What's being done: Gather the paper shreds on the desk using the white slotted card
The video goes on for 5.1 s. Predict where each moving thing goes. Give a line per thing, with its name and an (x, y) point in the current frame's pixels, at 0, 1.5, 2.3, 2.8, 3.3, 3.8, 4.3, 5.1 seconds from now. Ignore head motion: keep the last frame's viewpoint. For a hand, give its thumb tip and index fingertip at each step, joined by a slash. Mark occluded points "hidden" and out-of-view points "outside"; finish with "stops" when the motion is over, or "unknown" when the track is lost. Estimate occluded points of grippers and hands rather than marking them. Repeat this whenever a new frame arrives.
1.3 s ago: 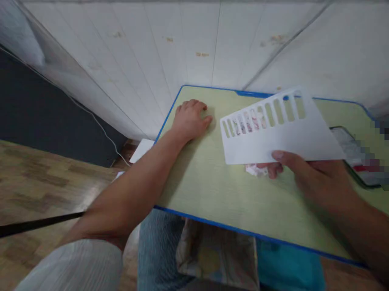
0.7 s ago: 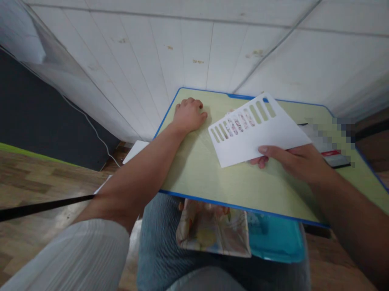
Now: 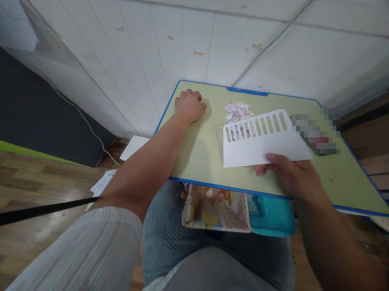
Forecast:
white slotted card: (261, 141) (267, 154) (296, 138) (296, 140) (295, 139) (292, 142) (292, 143) (280, 153)
right hand: (261, 153)/(262, 169) (272, 164)/(272, 178) (286, 150)/(288, 155) (285, 154)/(282, 163) (282, 152)/(281, 162) (283, 156)/(282, 166) (280, 156)/(280, 175) (278, 165)/(278, 185)

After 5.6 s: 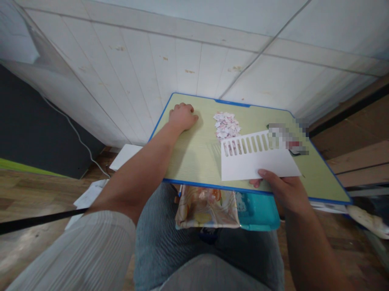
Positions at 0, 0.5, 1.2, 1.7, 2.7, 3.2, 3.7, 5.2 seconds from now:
white slotted card: (257, 157) (277, 148) (277, 148) (265, 153) (258, 160) (257, 161) (280, 150) (278, 156)
left hand: (194, 117)/(193, 112) (195, 117)/(193, 112) (194, 117)/(192, 112) (189, 136)/(182, 126) (186, 144)/(180, 135) stops
right hand: (254, 167)/(259, 184) (272, 160)/(276, 162) (271, 161)/(272, 165) (260, 162)/(259, 172) (258, 171)/(256, 180) (257, 173)/(256, 183) (273, 158)/(274, 156) (279, 163)/(279, 159)

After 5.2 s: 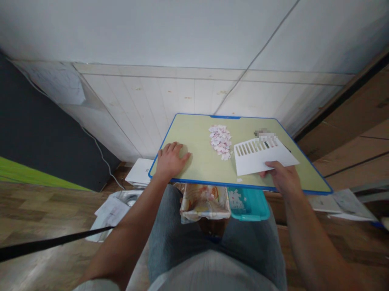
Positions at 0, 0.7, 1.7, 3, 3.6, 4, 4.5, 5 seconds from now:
white slotted card: (263, 156) (261, 156) (258, 147) hidden (256, 158) (263, 148) (255, 148) (256, 151)
right hand: (263, 162)/(264, 159) (264, 161)/(267, 153) (254, 153)/(256, 154) unknown

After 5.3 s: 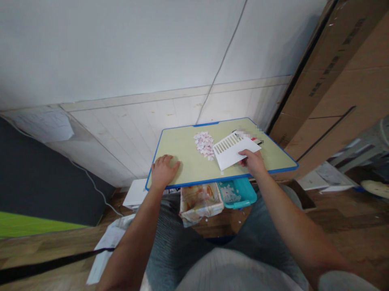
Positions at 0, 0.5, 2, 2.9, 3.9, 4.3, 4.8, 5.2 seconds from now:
white slotted card: (235, 150) (234, 154) (236, 142) (238, 142) (241, 146) (240, 153) (240, 143) (230, 143)
small white paper scrap: (222, 172) (226, 179) hidden hidden hidden hidden hidden hidden
right hand: (239, 153)/(241, 154) (240, 154)/(243, 153) (234, 148)/(237, 150) (236, 148)/(239, 150) (243, 150)/(245, 152) (245, 153)/(246, 153) (239, 150)/(242, 150) (228, 151)/(232, 152)

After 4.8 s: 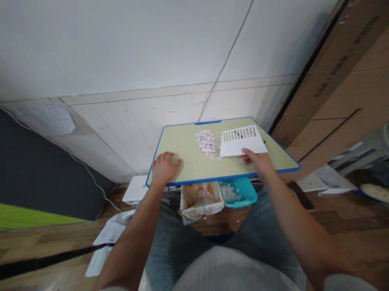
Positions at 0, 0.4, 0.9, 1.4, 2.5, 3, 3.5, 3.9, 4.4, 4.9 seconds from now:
white slotted card: (242, 142) (232, 143) (231, 142) (234, 142) (234, 144) (241, 150) (240, 152) (239, 152) stops
small white paper scrap: hidden hidden hidden hidden (217, 163) (223, 169) (226, 174) (230, 179) hidden hidden
right hand: (241, 149)/(244, 150) (230, 150)/(234, 151) (230, 151)/(234, 154) (232, 149)/(236, 151) (233, 152)/(237, 153) (243, 151)/(245, 151) stops

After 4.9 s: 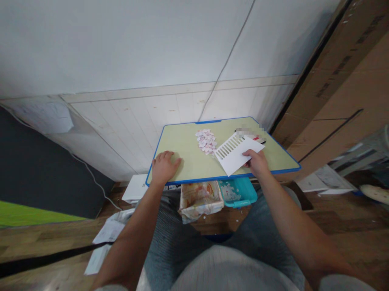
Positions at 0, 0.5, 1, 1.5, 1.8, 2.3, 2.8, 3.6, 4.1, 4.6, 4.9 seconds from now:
white slotted card: (237, 152) (240, 141) (240, 149) (238, 150) (240, 150) (235, 145) (239, 147) (238, 144) (238, 149) stops
small white paper scrap: hidden hidden (224, 169) (228, 175) hidden hidden hidden hidden hidden hidden hidden
left hand: (178, 158)/(174, 154) (178, 159)/(174, 154) (178, 159)/(174, 154) (178, 159)/(174, 154) (178, 159)/(174, 155) (185, 142)/(181, 140) (186, 139)/(184, 134) stops
right hand: (243, 152)/(245, 151) (239, 148)/(242, 148) (243, 150)/(245, 151) (244, 152)/(246, 153) (244, 151)/(246, 152) (232, 150)/(236, 156) (236, 153)/(240, 165) (234, 151)/(238, 161) (232, 154)/(237, 166) (240, 162)/(242, 169) (233, 158)/(237, 170)

